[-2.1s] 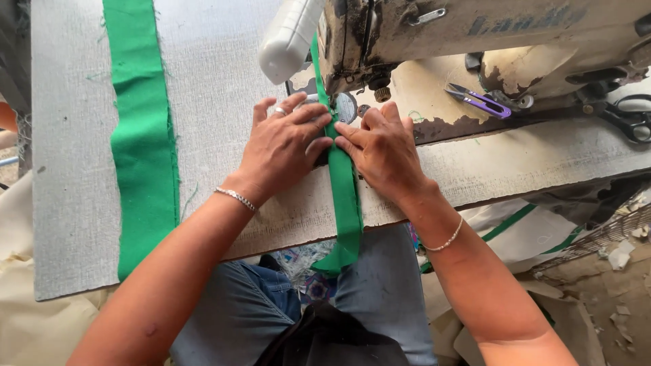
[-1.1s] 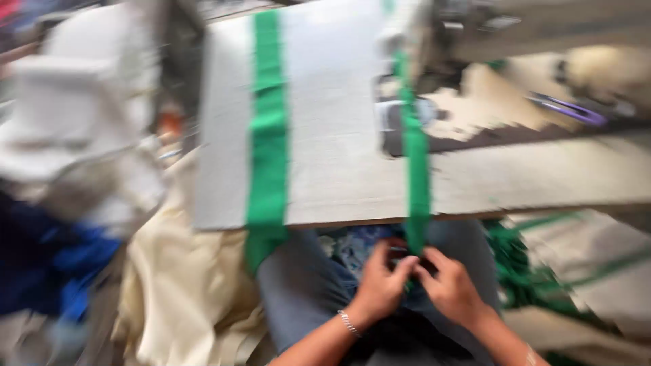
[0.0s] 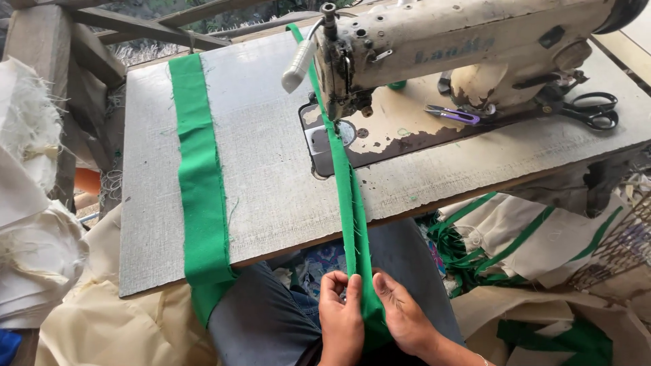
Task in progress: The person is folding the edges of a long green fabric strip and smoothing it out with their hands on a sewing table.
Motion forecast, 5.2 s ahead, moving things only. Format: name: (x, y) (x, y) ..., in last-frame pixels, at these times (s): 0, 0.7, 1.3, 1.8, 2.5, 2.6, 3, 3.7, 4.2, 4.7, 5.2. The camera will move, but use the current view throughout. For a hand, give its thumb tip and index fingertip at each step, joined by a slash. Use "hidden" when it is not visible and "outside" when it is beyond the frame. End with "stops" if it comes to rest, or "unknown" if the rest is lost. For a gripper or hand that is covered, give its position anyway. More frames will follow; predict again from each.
narrow folded green fabric strip: (349, 198) (360, 210) (354, 206) (350, 210) (349, 211) (350, 212) (357, 188) (361, 200) (359, 199) (359, 206) (360, 196)
left hand: (355, 279)/(350, 283) (362, 292)/(367, 296) (363, 298)/(361, 300) (355, 302)/(354, 297) (356, 304)/(353, 317) (357, 314)/(348, 330) (355, 235)/(359, 244) (350, 189)/(345, 172) (342, 193)/(349, 179) (349, 190)/(358, 170) (380, 274)/(375, 238)
right hand: (377, 276)/(356, 282) (384, 286)/(380, 283) (375, 303)/(380, 301) (365, 306)/(365, 305) (363, 309)/(345, 297) (360, 307)/(356, 297) (380, 306)/(381, 307) (399, 298)/(387, 301) (395, 297)/(390, 303) (389, 295)/(393, 305) (398, 306)/(388, 308)

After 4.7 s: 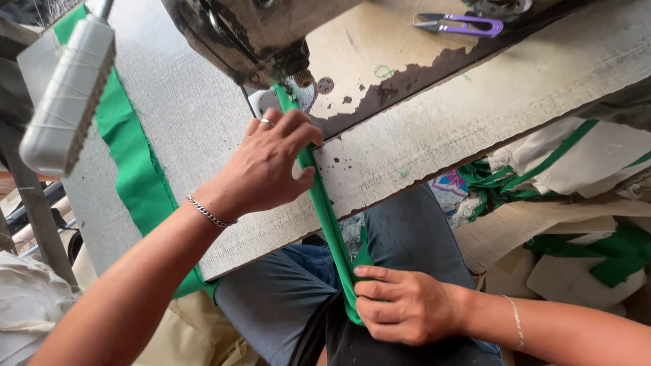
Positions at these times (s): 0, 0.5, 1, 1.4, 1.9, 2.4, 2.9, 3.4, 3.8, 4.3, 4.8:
narrow folded green fabric strip: (321, 201) (320, 188) (319, 189) (328, 208) (325, 196) (324, 199) (328, 202) (327, 196) (320, 172) (340, 209) (327, 199)
left hand: (312, 175)/(317, 146) (355, 287)/(349, 236) (351, 250)/(357, 234) (363, 279)/(357, 272) (311, 251)/(336, 241) (304, 136)/(304, 128) (323, 146)/(316, 137) (310, 131)/(311, 118) (354, 245)/(346, 204) (355, 219)/(339, 170) (357, 270)/(369, 250)
right hand: (363, 321)/(373, 320) (376, 327)/(368, 324) (364, 340)/(361, 340) (379, 335)/(371, 332) (382, 320)/(377, 317) (371, 319)/(374, 318) (372, 321)/(378, 321) (372, 327)/(374, 328) (378, 311)/(383, 315) (395, 323)/(383, 316) (390, 329)/(377, 320)

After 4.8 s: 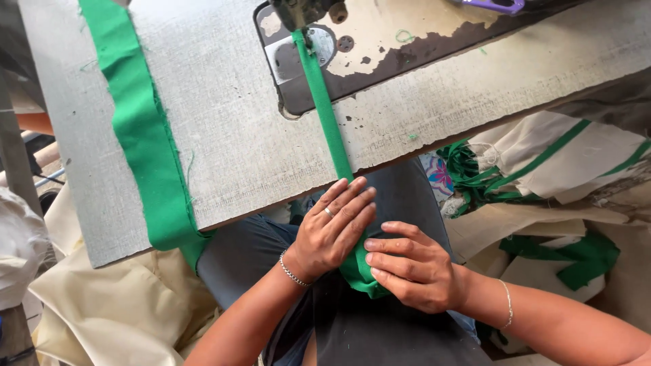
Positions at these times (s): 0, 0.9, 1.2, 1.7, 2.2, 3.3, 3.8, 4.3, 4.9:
narrow folded green fabric strip: (339, 155) (334, 151) (323, 118) (321, 123) (333, 139) (329, 110) outside (301, 72) (312, 73)
left hand: (362, 225)/(374, 209) (332, 121)/(329, 92) (357, 194)/(351, 150) (352, 186)/(356, 170) (282, 46)/(283, 53) outside unknown
right hand: (389, 283)/(375, 277) (377, 263)/(367, 257) (379, 260)/(370, 256) (366, 264)/(361, 262) (369, 258)/(366, 253) (345, 190)/(348, 193) (317, 107)/(322, 117) (328, 78)/(323, 80) (352, 206)/(353, 192)

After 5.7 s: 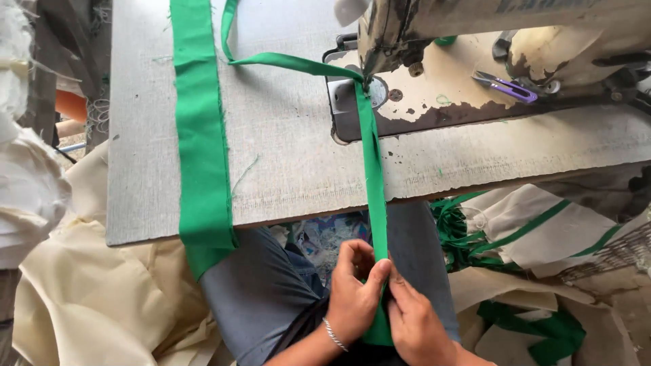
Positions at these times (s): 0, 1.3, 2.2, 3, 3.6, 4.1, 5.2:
narrow folded green fabric strip: (370, 142) (369, 139) (367, 172) (366, 185) (371, 176) (378, 124) (376, 169)
left hand: (386, 261)/(372, 257) (362, 266)/(364, 272) (359, 287)/(358, 282) (356, 294)/(363, 283) (357, 303)/(353, 324) (360, 236)/(370, 226) (362, 160)/(374, 127)
right hand: (392, 295)/(384, 262) (380, 266)/(376, 271) (371, 293)/(368, 295) (366, 294)/(362, 303) (365, 295)/(360, 288) (399, 306)/(393, 303) (394, 295)/(392, 297)

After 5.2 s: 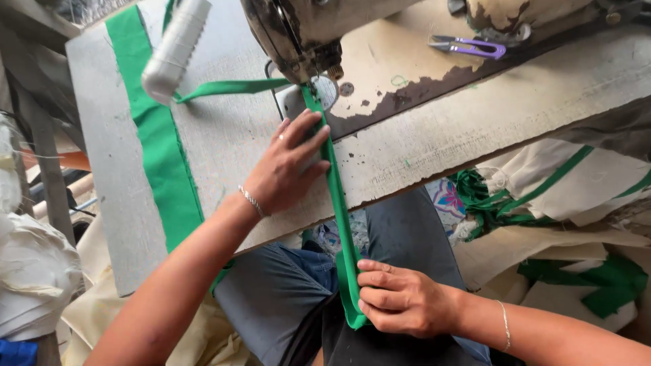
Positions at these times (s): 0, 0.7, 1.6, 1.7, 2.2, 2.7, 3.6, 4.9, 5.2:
narrow folded green fabric strip: (334, 178) (336, 185) (341, 203) (339, 202) (337, 178) (332, 161) (339, 185) (338, 171) (340, 172)
left hand: (326, 166)/(329, 131) (311, 159)/(337, 156) (325, 190)/(319, 193) (328, 188)/(322, 192) (336, 139)/(322, 115) (376, 265)/(356, 197) (311, 181)/(332, 173) (327, 119)/(326, 118) (332, 135)/(331, 129)
right hand: (365, 310)/(366, 310) (376, 324)/(374, 322) (383, 319)/(391, 319) (382, 317)/(390, 318) (383, 313)/(373, 310) (379, 310)/(380, 312) (390, 315)/(381, 313) stops

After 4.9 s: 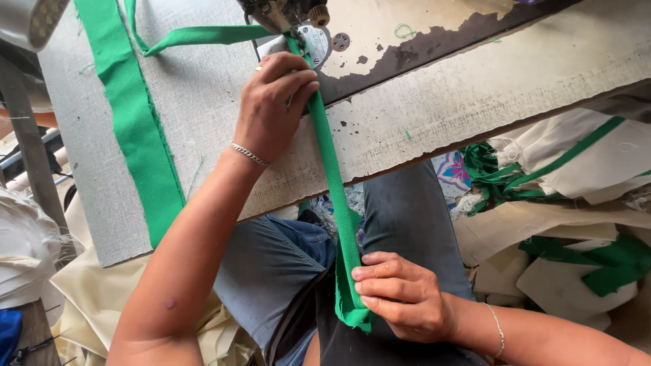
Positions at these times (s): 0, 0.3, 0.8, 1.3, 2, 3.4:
narrow folded green fabric strip: (325, 142) (328, 143) (325, 148) (326, 141) (320, 131) (318, 127)
left hand: (317, 79)/(315, 78) (322, 99)/(321, 92) (333, 241)/(346, 220) (337, 236)/(353, 216) (358, 232)/(352, 172) (282, 47)/(280, 36)
right hand: (371, 304)/(363, 303) (373, 301)/(365, 296) (368, 305)/(372, 307) (372, 296)/(377, 298) (370, 310)/(389, 307) (359, 279)/(358, 274)

